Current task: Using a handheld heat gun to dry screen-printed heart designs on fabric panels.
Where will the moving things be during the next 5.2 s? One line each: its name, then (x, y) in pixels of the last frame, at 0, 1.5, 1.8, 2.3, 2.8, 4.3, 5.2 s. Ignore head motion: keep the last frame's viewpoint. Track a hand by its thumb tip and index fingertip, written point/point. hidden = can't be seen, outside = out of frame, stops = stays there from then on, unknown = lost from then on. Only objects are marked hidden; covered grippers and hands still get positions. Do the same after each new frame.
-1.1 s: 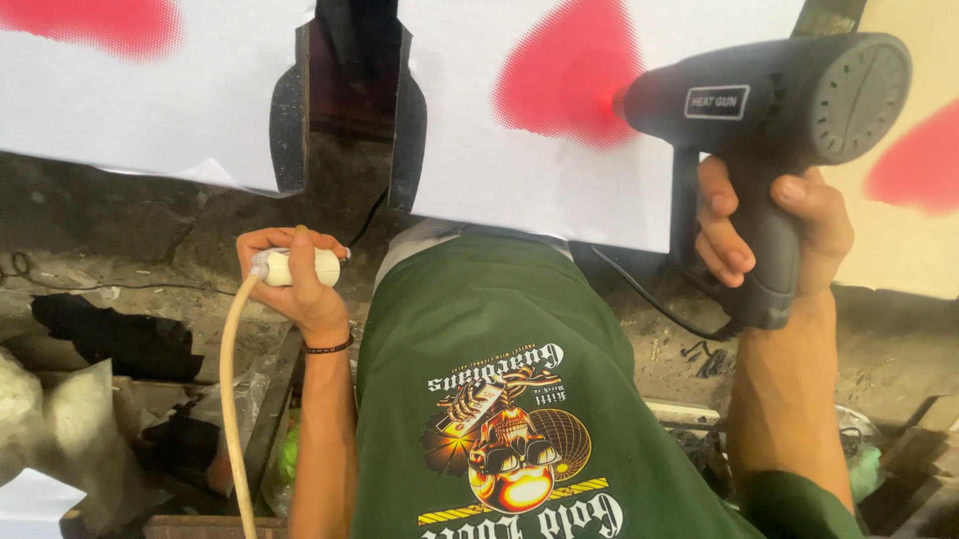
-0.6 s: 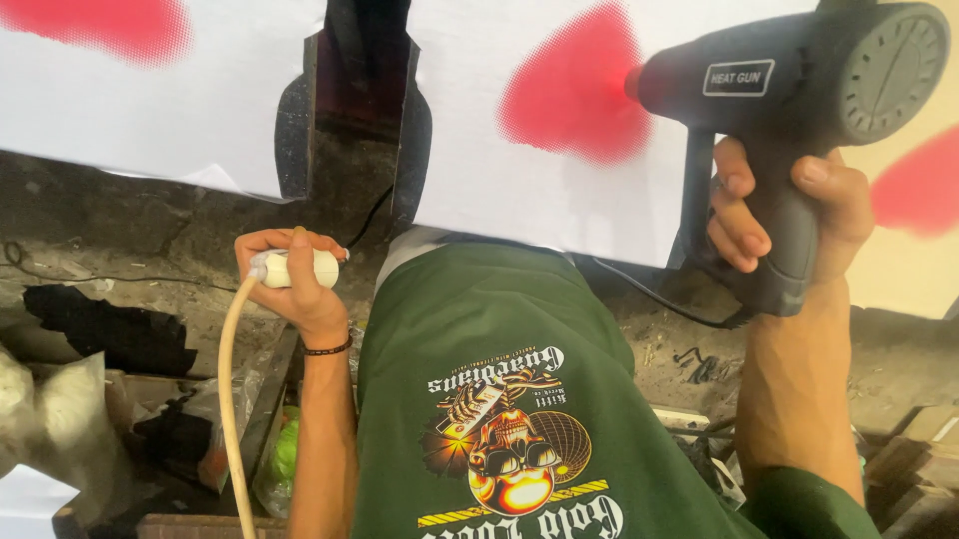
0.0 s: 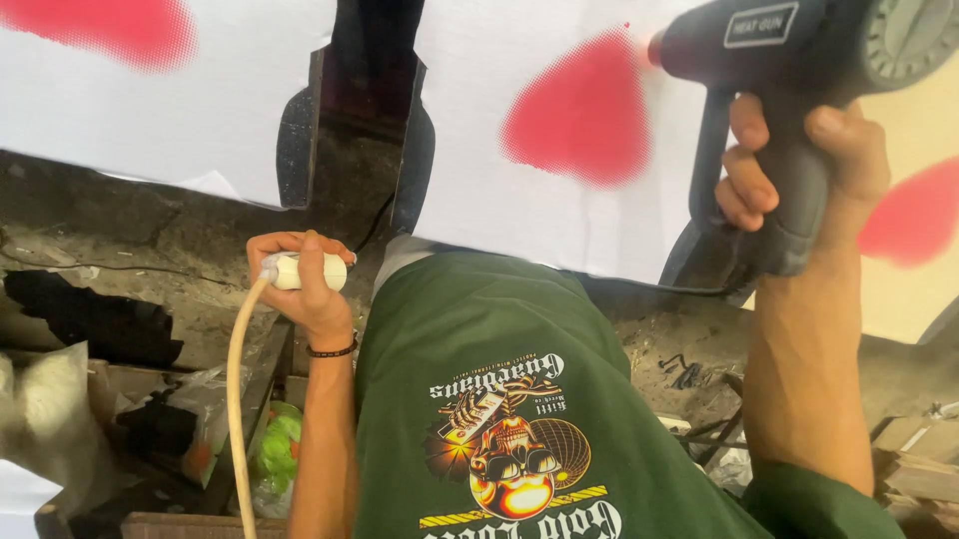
black heat gun: (797, 72) (457, 203) outside outside outside outside outside
white power socket with beige cord: (304, 271) outside outside outside outside outside outside
left hand: (311, 238)/(302, 251) outside outside outside outside outside outside
right hand: (816, 121)/(770, 65) (529, 260)/(515, 273) outside/(14, 170) outside outside outside outside

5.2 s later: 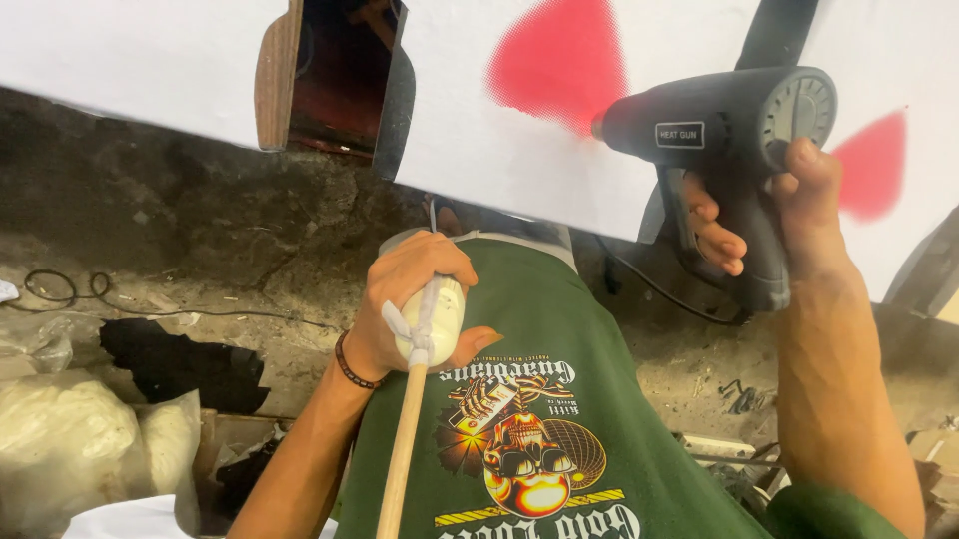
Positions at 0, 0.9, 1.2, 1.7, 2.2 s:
black heat gun: (725, 147) (699, 93) (638, 81) (595, 70) (695, 89)
white power socket with beige cord: (430, 320) (427, 328) (420, 331) (414, 334) (423, 325)
left hand: (504, 332)/(468, 290) (500, 339)/(463, 297) (493, 339)/(455, 299) (486, 341)/(446, 299) (495, 336)/(458, 296)
right hand: (800, 140)/(709, 144) (764, 76)/(662, 121) (696, 52)/(607, 110) (626, 34)/(555, 92) (749, 72)/(669, 130)

